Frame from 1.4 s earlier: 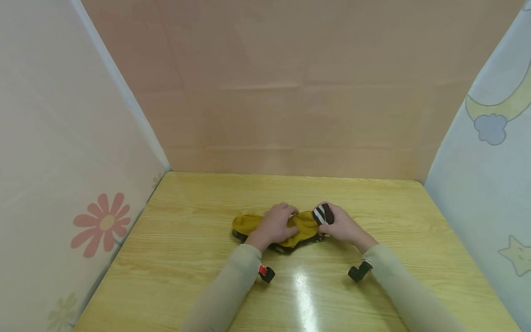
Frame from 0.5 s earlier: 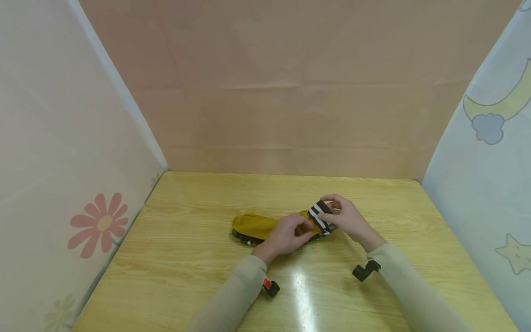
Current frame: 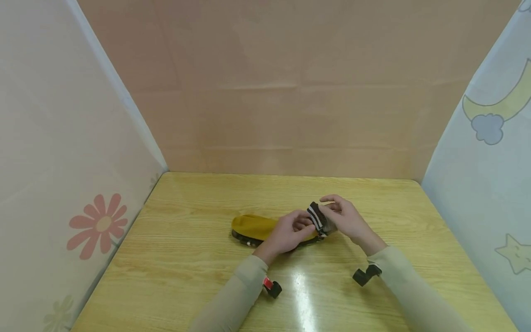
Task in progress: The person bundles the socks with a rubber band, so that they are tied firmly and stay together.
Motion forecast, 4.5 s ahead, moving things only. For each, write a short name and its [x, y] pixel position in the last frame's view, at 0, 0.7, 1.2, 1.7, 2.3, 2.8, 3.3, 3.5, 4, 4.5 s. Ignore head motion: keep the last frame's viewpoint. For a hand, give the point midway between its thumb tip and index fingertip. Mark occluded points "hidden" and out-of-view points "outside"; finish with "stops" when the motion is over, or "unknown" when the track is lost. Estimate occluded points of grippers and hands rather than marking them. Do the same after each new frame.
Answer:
thin rubber band: hidden hidden hidden [311, 216] hidden hidden [316, 239] [317, 242] [314, 228] [312, 223]
left hand: [318, 223] [309, 215] [305, 221] stops
right hand: [325, 204] [312, 218] [310, 217] [311, 228] [320, 240] [327, 250] [327, 242] [327, 239] [324, 230] [318, 214]

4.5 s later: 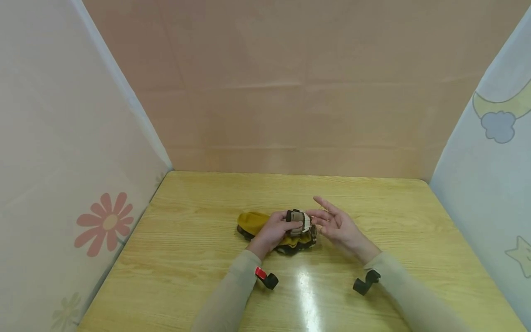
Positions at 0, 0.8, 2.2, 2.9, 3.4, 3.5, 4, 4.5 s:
left hand: [308, 222] [309, 224] [317, 225] [330, 232] [325, 233] [325, 233] [322, 233] [314, 234]
right hand: [322, 214] [320, 218] [316, 223] [319, 229] [323, 232] [323, 231] [328, 230] [332, 232]

